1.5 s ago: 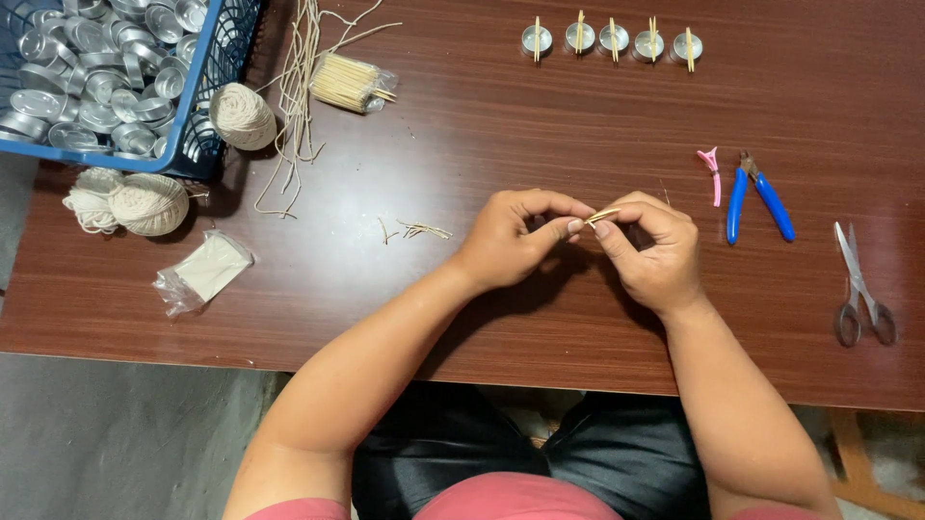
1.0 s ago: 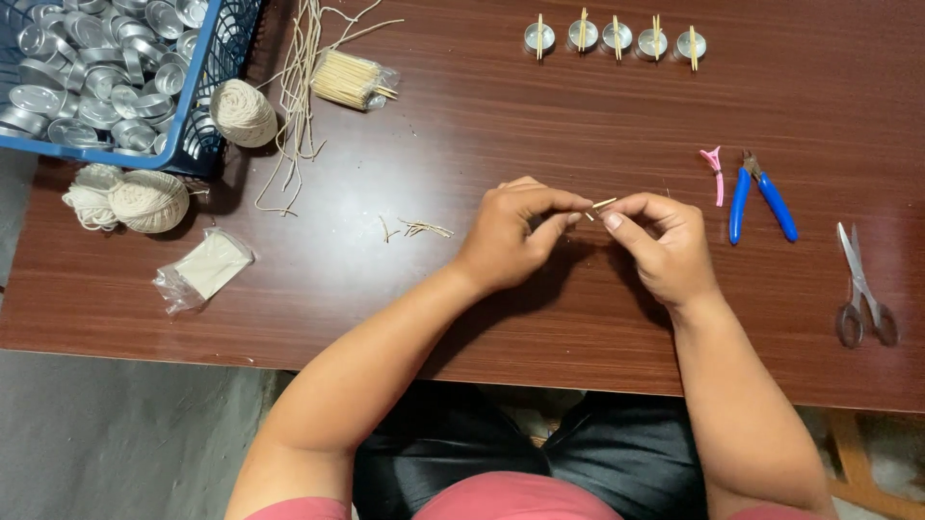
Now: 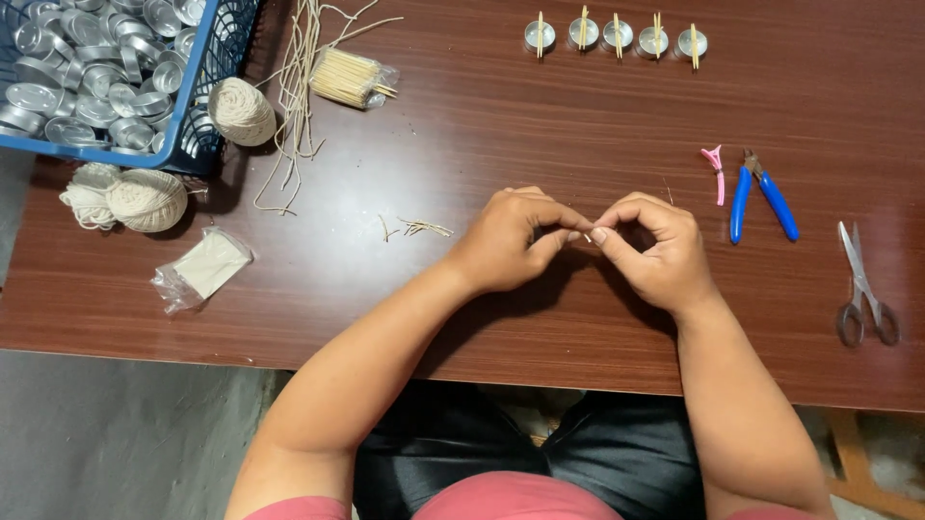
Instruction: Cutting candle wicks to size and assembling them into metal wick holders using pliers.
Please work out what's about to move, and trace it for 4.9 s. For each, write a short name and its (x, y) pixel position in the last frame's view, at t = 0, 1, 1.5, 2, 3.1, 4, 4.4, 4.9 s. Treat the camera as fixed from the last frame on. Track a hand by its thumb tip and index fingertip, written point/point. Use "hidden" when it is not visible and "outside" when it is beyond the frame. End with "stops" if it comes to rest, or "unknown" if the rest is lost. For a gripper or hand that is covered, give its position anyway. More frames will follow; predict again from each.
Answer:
toothpick pair with wick: (590, 233) (596, 214) (601, 213) (601, 236) (574, 228) (535, 232) (523, 226) (538, 219)
left hand: (576, 233)/(588, 229) (578, 223)/(590, 212) (583, 226)/(594, 213) (578, 240)/(585, 215) (558, 240)/(558, 222) (525, 215)/(512, 216) (515, 236)/(515, 212) (536, 231)/(544, 220)
right hand: (594, 229)/(596, 225) (597, 220)/(603, 218) (593, 217)/(603, 207) (591, 239)/(602, 230) (586, 217)/(586, 217) (541, 232)/(539, 231) (552, 221)/(545, 221) (561, 214)/(557, 218)

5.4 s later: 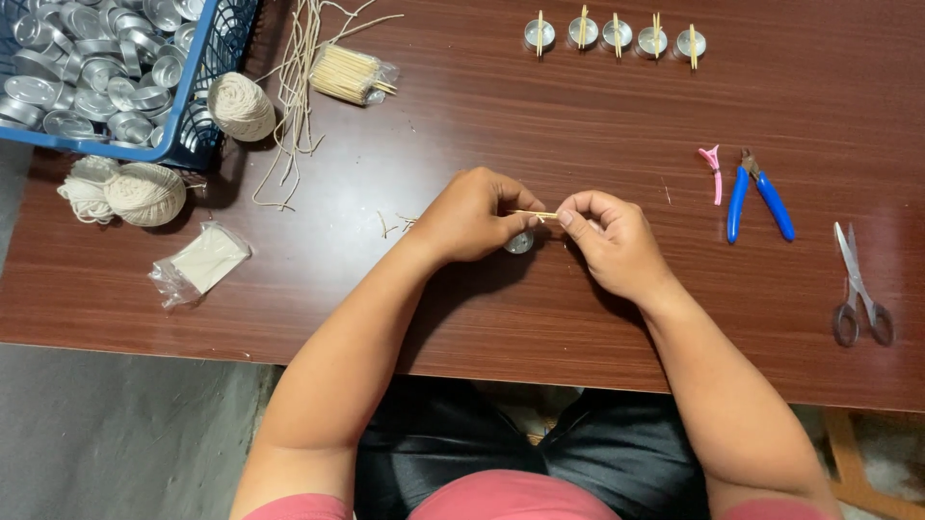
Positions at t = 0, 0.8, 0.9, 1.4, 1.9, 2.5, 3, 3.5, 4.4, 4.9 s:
toothpick pair with wick: (536, 214) (522, 231) (522, 232) (522, 230) (518, 235) (522, 236) (515, 235) (522, 233) (525, 227) (524, 234)
left hand: (538, 223)/(544, 218) (505, 240)/(501, 229) (508, 239)/(501, 229) (504, 235)/(499, 228) (502, 241)/(497, 232) (501, 246)/(506, 240) (499, 246)/(506, 243) (501, 247)/(499, 236) (507, 232)/(511, 197) (502, 230)/(514, 194)
right hand: (561, 209)/(556, 213) (546, 227)/(541, 230) (547, 228)/(541, 229) (548, 230)/(541, 212) (540, 240)/(530, 226) (539, 240)/(530, 226) (527, 239)/(520, 235) (523, 258)/(521, 200) (534, 266)/(549, 198) (537, 262)/(551, 193)

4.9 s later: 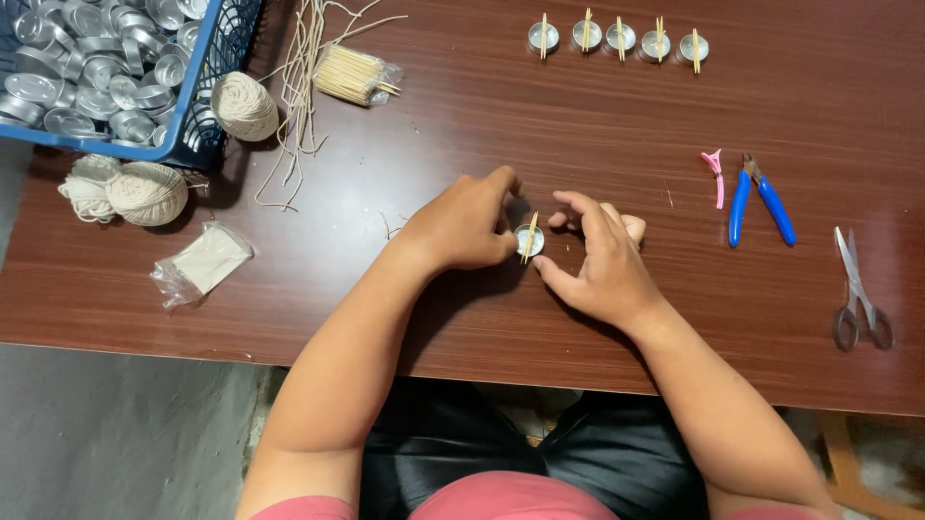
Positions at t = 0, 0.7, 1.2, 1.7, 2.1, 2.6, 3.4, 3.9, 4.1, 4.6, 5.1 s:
toothpick pair with wick: (529, 237) (532, 237) (530, 240) (552, 203) (542, 105) (543, 89) stops
metal tealight cup: (529, 241) (532, 241) (533, 244) (554, 209) (544, 111) (545, 94) stops
short cut wick: hidden hidden hidden hidden hidden hidden hidden hidden (446, 221) (433, 174) (428, 172)
left hand: (506, 232)/(518, 197) (508, 233)/(519, 198) (511, 244)/(521, 204) (500, 222)/(507, 192) (495, 220)/(505, 193) (497, 223)/(505, 194) (410, 105)/(412, 108) (436, 227)/(438, 227) (439, 219)/(435, 219) (426, 177)/(426, 176) (432, 182)/(437, 172)
right hand: (540, 265)/(555, 196) (534, 276)/(549, 197) (536, 268)/(548, 199) (557, 232)/(574, 168) (548, 130)/(561, 80) (546, 110)/(562, 64) (705, 181)/(719, 180) (657, 216)/(671, 200) (649, 218)/(663, 201) (641, 222)/(654, 207) (640, 223)/(653, 209)

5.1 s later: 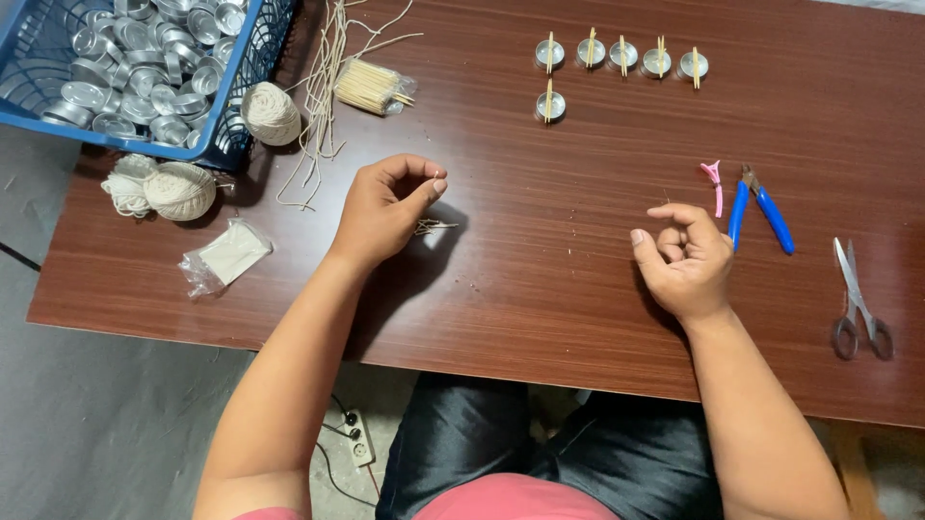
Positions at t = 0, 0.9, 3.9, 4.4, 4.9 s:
short cut wick: (437, 176) (590, 283) (605, 238) (607, 243) (623, 245)
left hand: (440, 186)/(444, 176) (586, 288)/(592, 273) unknown
right hand: (638, 229)/(650, 216) (576, 280)/(574, 275) (610, 245)/(610, 249) (614, 247)/(614, 252) (628, 254)/(627, 256)

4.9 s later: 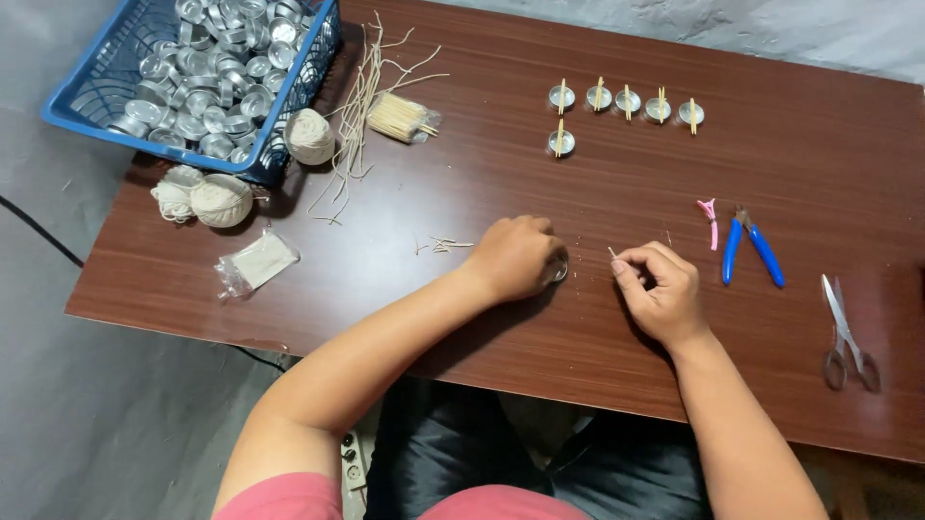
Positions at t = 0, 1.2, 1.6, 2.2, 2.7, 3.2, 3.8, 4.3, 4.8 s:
short cut wick: (611, 253) (534, 199) (592, 257) (607, 250) (603, 252) (600, 255) (600, 254) (615, 257) (609, 256)
toothpick pair: hidden hidden hidden hidden hidden hidden (428, 122) (563, 231) (588, 239)
left hand: (555, 267)/(554, 257) (535, 208)/(535, 201) (582, 259)/(577, 251) (431, 131)/(434, 129) (419, 127)/(415, 131) (428, 123)/(427, 121) (440, 127)/(435, 104) (569, 211)/(561, 175) (610, 247)/(609, 225)
right hand: (616, 260)/(616, 263) (667, 238)/(668, 226) (600, 265)/(593, 246) (621, 243)/(617, 248) (616, 248)/(615, 250) (613, 250)/(612, 253) (611, 250)/(609, 253) (625, 246)/(623, 255) (602, 263)/(598, 256)

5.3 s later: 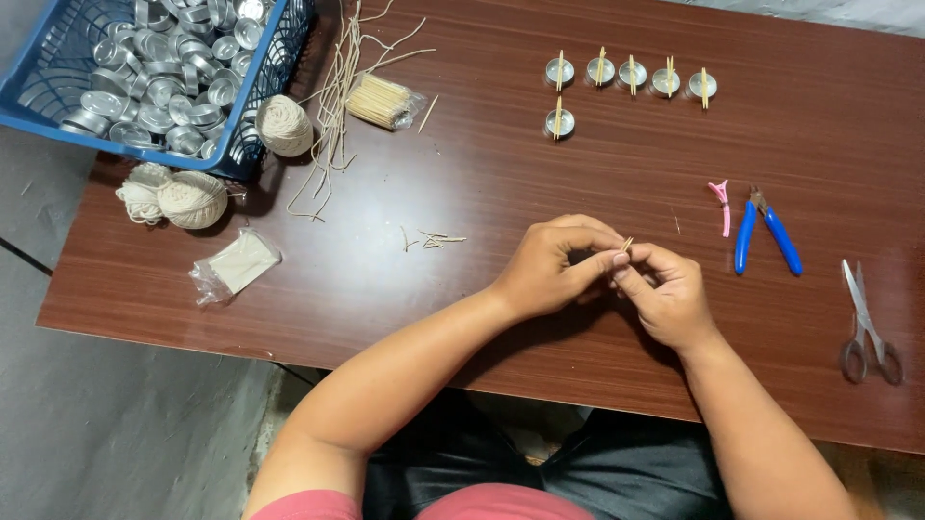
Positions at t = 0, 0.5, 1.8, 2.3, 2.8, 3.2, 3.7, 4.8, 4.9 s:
toothpick pair: (624, 247) (620, 238) (623, 253) (623, 254) (627, 256) (629, 261) stops
left hand: (621, 257)/(630, 248) (615, 245)/(619, 243) (615, 266)/(616, 256) (614, 263)/(617, 253) (613, 263)/(617, 256) (616, 268)/(617, 261) (613, 268)/(617, 263) (611, 272)/(617, 275) (611, 272)/(616, 276)
right hand: (612, 263)/(609, 264) (616, 257)/(616, 250) (623, 258)/(638, 236) (627, 256)/(643, 228) (619, 265)/(632, 230) (620, 266)/(634, 233) (615, 267)/(612, 255) (631, 260)/(628, 258) (630, 262)/(627, 259)

